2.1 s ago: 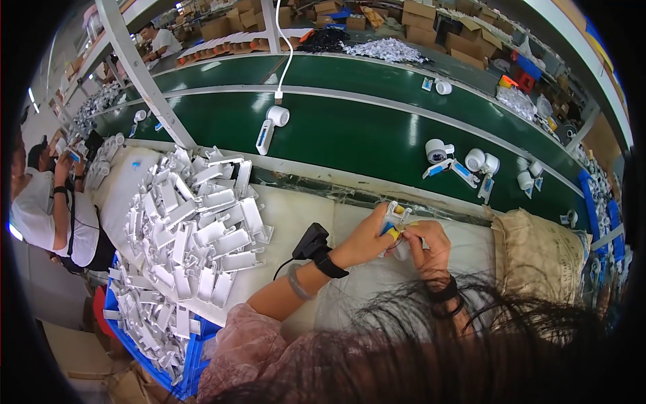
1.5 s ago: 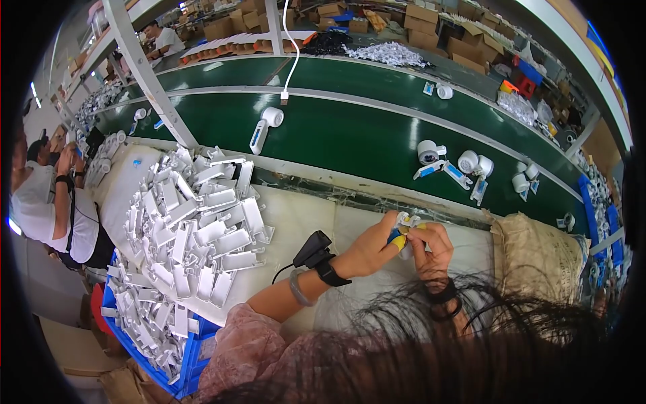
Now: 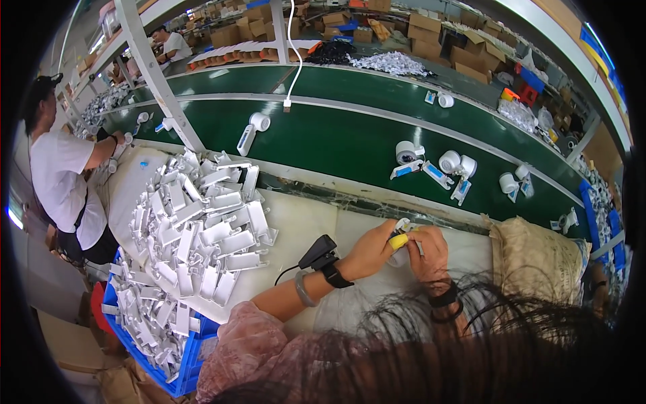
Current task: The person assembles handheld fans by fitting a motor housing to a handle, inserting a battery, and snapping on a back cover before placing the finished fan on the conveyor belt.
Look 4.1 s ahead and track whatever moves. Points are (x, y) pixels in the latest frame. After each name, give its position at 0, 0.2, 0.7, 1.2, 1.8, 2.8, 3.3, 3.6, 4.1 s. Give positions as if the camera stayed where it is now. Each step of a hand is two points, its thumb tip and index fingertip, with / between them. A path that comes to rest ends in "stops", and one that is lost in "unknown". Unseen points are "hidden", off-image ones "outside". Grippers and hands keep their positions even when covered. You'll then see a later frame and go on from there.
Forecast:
white handheld fan with blue battery: (402, 234) (403, 234) (403, 235) (404, 233) (326, 139) (286, 124) stops
white handheld fan with blue battery: (407, 158) (407, 158) (407, 158) (407, 158) (383, 152) (385, 234) (389, 218) (383, 225) (390, 217)
left hand: (400, 239)/(398, 229) (401, 239)/(398, 230) (400, 242)/(401, 228) (400, 238)/(400, 232) (336, 139)/(328, 121) (365, 233)/(370, 226) (379, 214)/(377, 204) (379, 209)/(384, 205) (390, 225)/(392, 210)
right hand: (409, 241)/(411, 236) (408, 241)/(410, 236) (407, 243)/(408, 235) (405, 241)/(407, 234) (403, 173)/(405, 166) (383, 239)/(384, 232) (398, 221)/(396, 215) (401, 222)/(401, 216) (401, 226)/(404, 222)

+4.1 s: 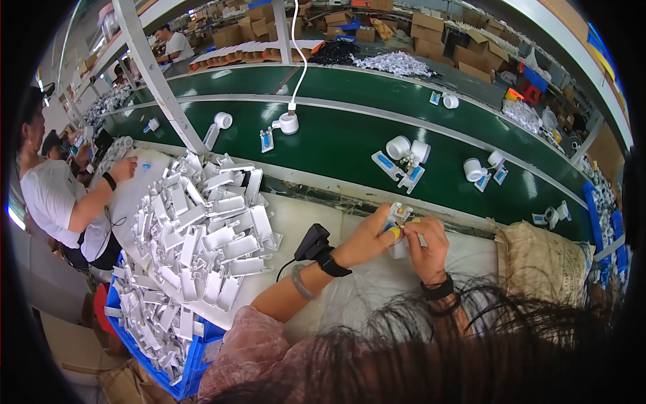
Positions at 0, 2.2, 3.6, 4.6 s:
white handheld fan with blue battery: (398, 226) (329, 162) (226, 138) (226, 138)
white handheld fan with blue battery: (394, 155) (394, 155) (403, 253) (404, 221)
white handheld fan with blue battery: (416, 164) (416, 164) (397, 268) (392, 274)
left hand: (395, 230)/(398, 215) (319, 154)/(319, 144) (389, 242)/(376, 237) (393, 219)/(400, 200)
right hand: (407, 231)/(409, 228) (403, 228)/(402, 220) (393, 249)/(388, 233) (418, 238)/(413, 228)

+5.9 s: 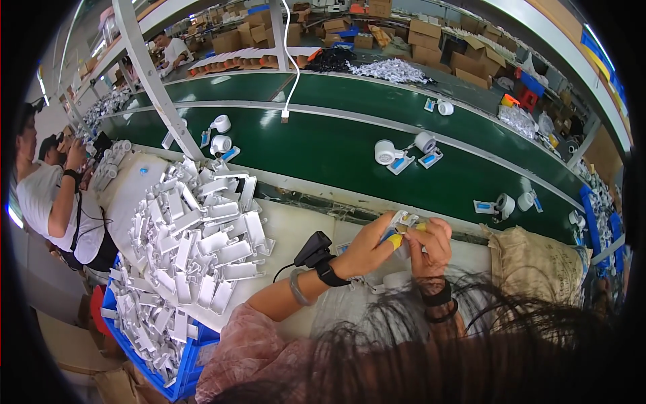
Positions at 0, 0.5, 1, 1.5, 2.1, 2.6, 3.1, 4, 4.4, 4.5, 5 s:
white handheld fan with blue battery: (402, 230) (402, 231) (400, 231) (401, 234) (386, 219) (257, 142) stops
white handheld fan with blue battery: (392, 156) (392, 156) (392, 156) (392, 156) (392, 156) (392, 156) (364, 144) (472, 237) (438, 240) (432, 240) (411, 223)
left hand: (395, 239)/(403, 220) (399, 241)/(403, 218) (393, 237)/(399, 223) (398, 239)/(405, 228) (375, 207)/(378, 204) (355, 165)/(352, 155) (367, 163)/(358, 156) (405, 210)/(406, 197) (389, 232)/(391, 214) (392, 230)/(395, 214) (395, 219)/(403, 208)
right hand: (408, 236)/(410, 232) (408, 236)/(410, 232) (404, 237)/(407, 231) (406, 239)/(410, 233) (402, 233)/(405, 224) (403, 229)/(404, 223) (406, 229)/(406, 225) (403, 226)/(398, 227) (407, 242)/(402, 243) (409, 250)/(404, 249) (419, 223)/(425, 222)

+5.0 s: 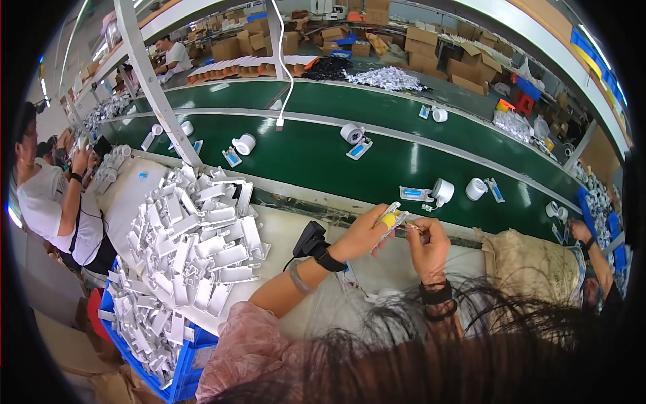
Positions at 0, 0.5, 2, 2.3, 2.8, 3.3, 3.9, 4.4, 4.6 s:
white handheld fan with blue battery: (397, 224) (388, 229) (396, 230) (397, 229) (394, 221) (331, 170) (280, 131) stops
white handheld fan with blue battery: (354, 139) (354, 139) (354, 139) (354, 139) (354, 139) (354, 139) (311, 129) (385, 212) (384, 249)
left hand: (387, 223)/(396, 213) (392, 232)/(398, 218) (398, 238)/(404, 215) (397, 236)/(403, 215) (383, 212)/(389, 208) (302, 139)/(299, 136) (317, 145)/(316, 143) (367, 209)/(370, 213) (369, 245)/(371, 247)
right hand: (412, 227)/(417, 226) (406, 231)/(408, 226) (408, 235)/(410, 230) (407, 235)/(410, 230) (402, 233)/(406, 226) (407, 231)/(408, 223) (406, 232)/(406, 225) (400, 230)/(403, 219) (387, 249)/(386, 245)

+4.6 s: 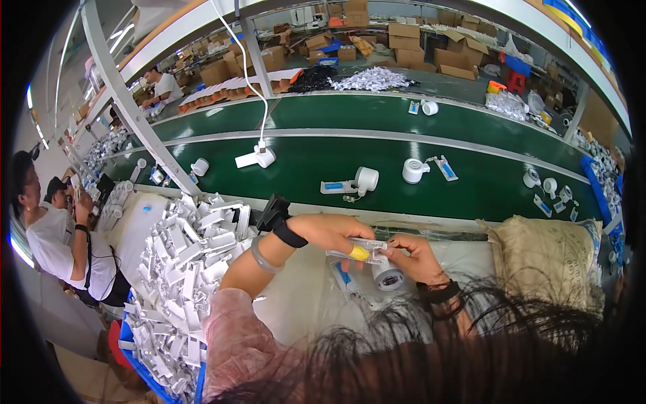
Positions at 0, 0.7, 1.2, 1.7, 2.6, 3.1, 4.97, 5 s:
white handheld fan with blue battery: (378, 259) (372, 251) (361, 234) (364, 239) (362, 242) (380, 239) (396, 199) (396, 199)
white handheld fan with blue battery: (354, 184) (354, 184) (354, 184) (354, 184) (354, 184) (354, 184) (383, 226) (383, 226)
left hand: (366, 255)/(369, 256) (369, 233)/(372, 213) (377, 236)/(386, 222) (385, 247)/(389, 230) (384, 248)/(390, 229) (363, 211)/(368, 196) (377, 223)/(385, 216) (379, 224)/(386, 217)
right hand: (387, 255)/(387, 251) (392, 253)/(386, 251) (398, 238)/(401, 235) (395, 244)/(398, 240) (395, 246)/(398, 241) (408, 231)/(410, 229) (405, 233)/(403, 224) (406, 232)/(405, 223)

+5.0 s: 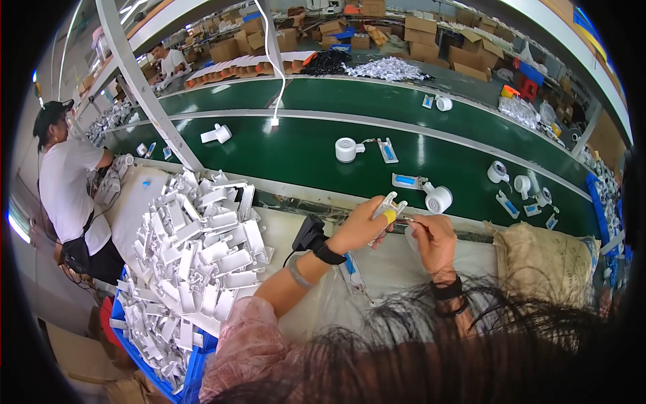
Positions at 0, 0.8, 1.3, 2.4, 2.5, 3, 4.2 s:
white handheld fan with blue battery: (398, 217) (401, 224) (402, 223) (406, 205) (405, 198) (404, 183) (404, 183)
white handheld fan with blue battery: (360, 149) (360, 149) (360, 149) (360, 149) (360, 149) (317, 144) (416, 259)
left hand: (387, 216)/(395, 209) (400, 236)/(406, 210) (401, 238)/(405, 218) (397, 192)/(400, 194) (393, 181)/(397, 183) (349, 143)/(337, 143) (392, 244)/(396, 231)
right hand: (415, 226)/(415, 217) (409, 233)/(412, 228) (412, 232)/(414, 228) (414, 226)/(418, 212) (413, 226)/(418, 211) (408, 227)/(410, 215) (397, 242)/(393, 237)

